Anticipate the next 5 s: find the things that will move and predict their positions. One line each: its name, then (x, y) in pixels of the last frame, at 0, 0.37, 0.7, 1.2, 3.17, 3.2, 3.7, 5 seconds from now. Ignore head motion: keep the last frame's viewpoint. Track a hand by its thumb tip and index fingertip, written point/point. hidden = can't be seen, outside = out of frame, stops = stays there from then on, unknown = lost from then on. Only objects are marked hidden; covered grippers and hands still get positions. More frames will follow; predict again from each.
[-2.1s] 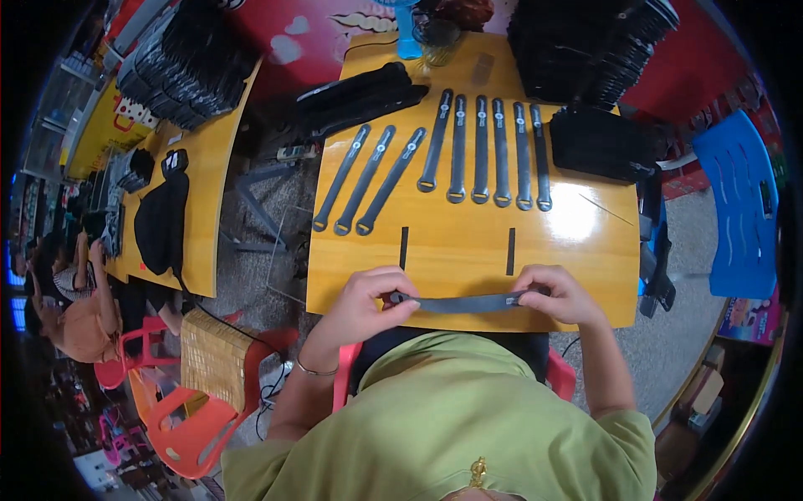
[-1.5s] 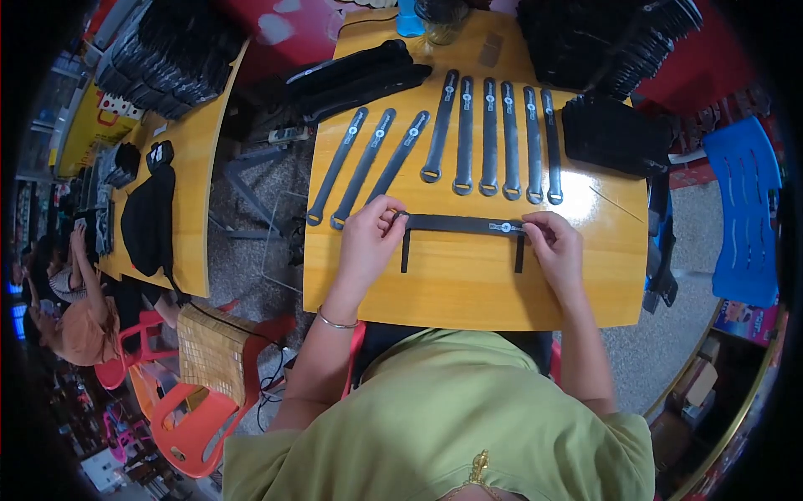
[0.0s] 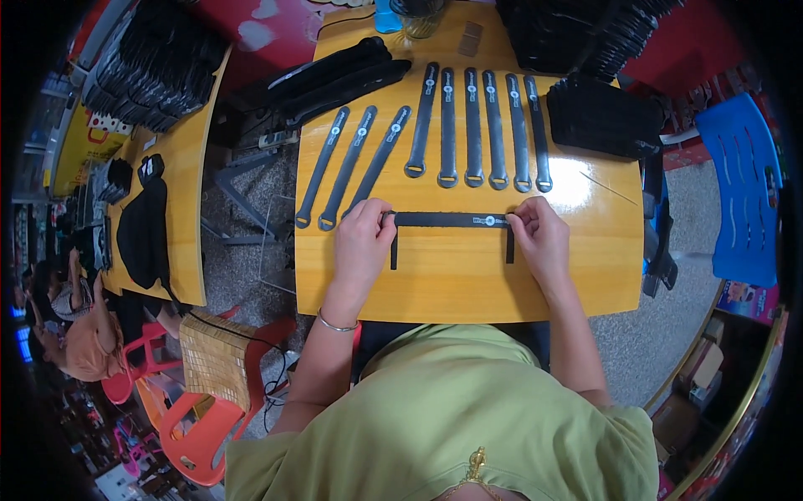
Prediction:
black strap with white logo: (380, 157) (380, 157) (380, 157) (380, 156) (450, 234) (450, 233) (451, 230) (451, 226)
left hand: (392, 214)/(388, 209) (392, 215)/(389, 210) (390, 216)/(384, 202) (374, 184)/(364, 163) (384, 226)/(385, 216) (384, 227)/(385, 217) (382, 223)/(383, 214) (382, 219)/(382, 213)
right hand: (514, 213)/(525, 209) (514, 216)/(525, 213) (516, 215)/(528, 206) (525, 212)/(535, 200) (527, 234)/(533, 228) (526, 234)/(532, 228) (524, 229)/(529, 226) (520, 221)/(526, 219)

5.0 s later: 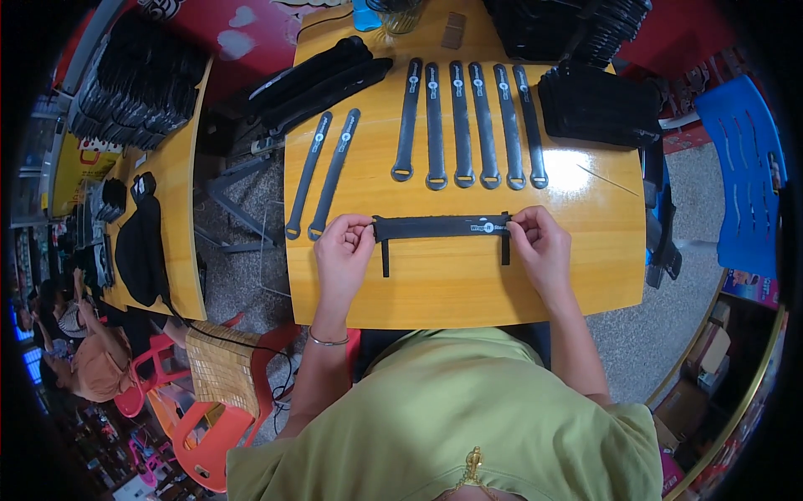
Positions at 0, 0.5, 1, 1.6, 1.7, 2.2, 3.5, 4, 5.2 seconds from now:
black strap with white logo: (334, 173) (334, 173) (334, 173) (334, 173) (334, 173) (334, 173) (449, 251) (443, 246) (442, 235)
left hand: (373, 226)/(373, 220) (373, 226)/(371, 218) (374, 225)/(370, 218) (374, 225)/(371, 220) (375, 225)/(371, 220) (374, 225)/(371, 220) (403, 247)/(410, 237) (377, 243)/(382, 232) (373, 231)/(369, 228)
right hand: (515, 220)/(521, 219) (514, 221)/(524, 219) (515, 221)/(527, 221) (515, 221)/(526, 221) (515, 221)/(526, 221) (514, 222)/(526, 221) (503, 246)/(511, 211) (523, 233)/(512, 224) (513, 228)/(530, 221)

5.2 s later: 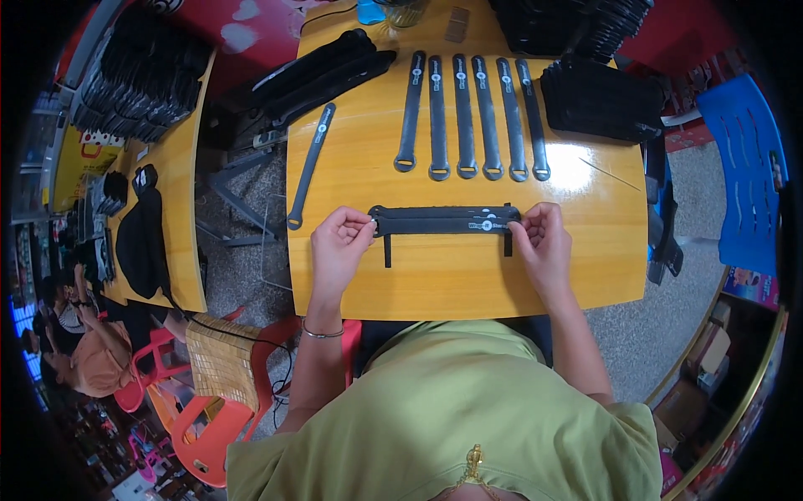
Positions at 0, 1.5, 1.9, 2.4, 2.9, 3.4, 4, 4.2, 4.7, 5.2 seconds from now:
black strap with white logo: (309, 165) (309, 165) (293, 173) (453, 264) (443, 237) stops
left hand: (376, 222)/(372, 219) (339, 208)/(326, 199) (287, 213)/(280, 211) (395, 274)/(397, 264) (375, 238)/(376, 230) (372, 224)/(371, 221) stops
right hand: (516, 220)/(533, 213) (521, 216)/(537, 203) (523, 216)/(534, 199) (501, 250)/(518, 189) (525, 226)/(522, 217) (518, 224)/(526, 214) stops

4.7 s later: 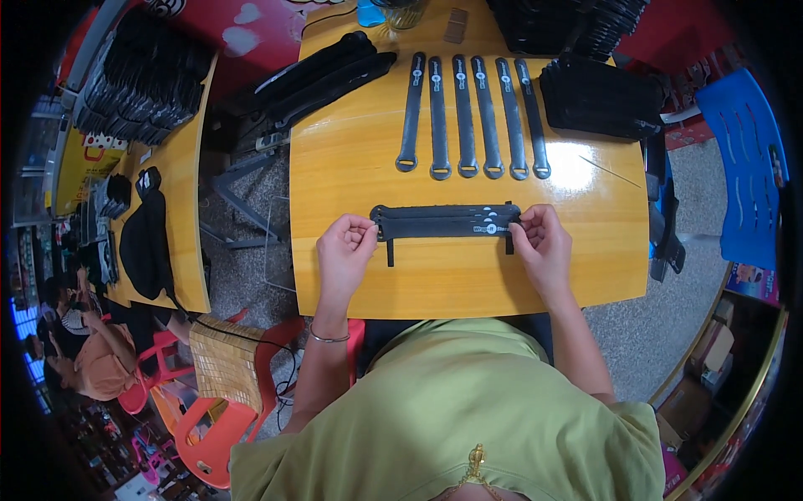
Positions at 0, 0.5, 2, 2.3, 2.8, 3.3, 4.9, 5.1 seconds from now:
black strap with white logo: (412, 111) (412, 111) (396, 107) (439, 123) (453, 247) (447, 237) stops
left hand: (378, 225)/(375, 224) (378, 225)/(375, 225) (396, 137)/(379, 123) (398, 169)/(397, 159) (397, 251)/(398, 236) (378, 233)/(376, 224) unknown
right hand: (517, 223)/(528, 216) (515, 223)/(526, 216) (525, 218)/(532, 210) (522, 217)/(534, 184) (523, 238)/(521, 226) (521, 230)/(528, 222) (518, 229)/(531, 223) unknown

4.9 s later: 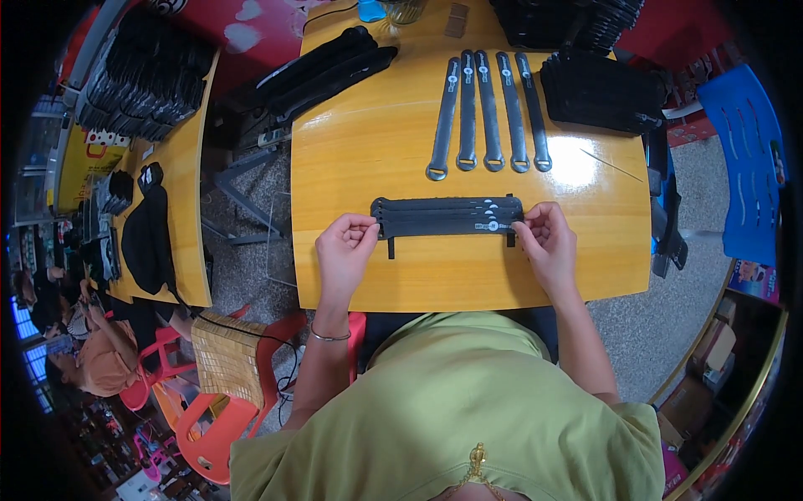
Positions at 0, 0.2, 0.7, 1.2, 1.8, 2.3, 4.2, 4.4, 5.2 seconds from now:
black strap with white logo: (444, 118) (444, 118) (444, 118) (444, 118) (444, 118) (443, 109) (448, 241) (447, 236) (446, 234)

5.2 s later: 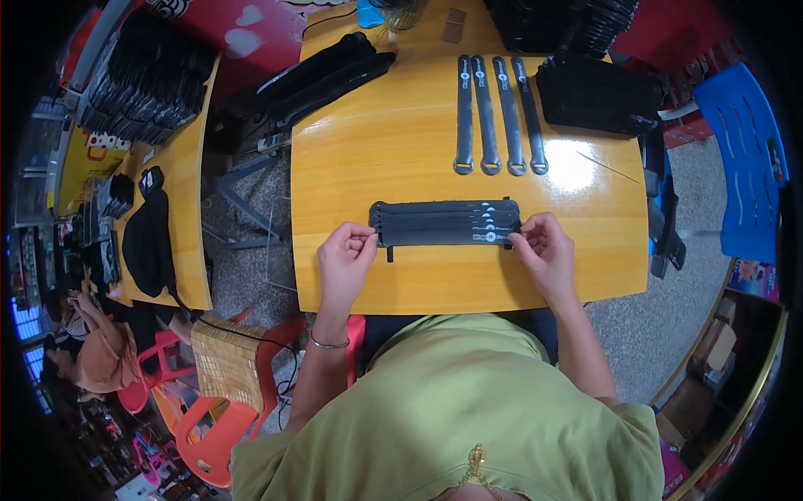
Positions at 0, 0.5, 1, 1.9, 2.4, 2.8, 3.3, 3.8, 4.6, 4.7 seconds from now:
black strap with white logo: (464, 114) (464, 114) (464, 114) (464, 114) (464, 114) (417, 113) (429, 128) (455, 269) (445, 244) (445, 243)
left hand: (377, 234)/(375, 231) (376, 234)/(375, 232) (376, 235)/(375, 232) (376, 234)/(374, 231) (459, 154)/(441, 129) (422, 148)/(401, 115) (399, 174)/(401, 162) (410, 269)/(412, 258) (377, 242)/(376, 240) (377, 241)/(375, 239)
right hand: (517, 232)/(529, 228) (515, 230)/(528, 225) (514, 228)/(529, 224) (514, 228)/(529, 220) (528, 224)/(540, 209) (531, 224)/(540, 211) (525, 231)/(545, 195) (516, 257)/(517, 245) (520, 239)/(527, 233) (519, 238)/(527, 232)

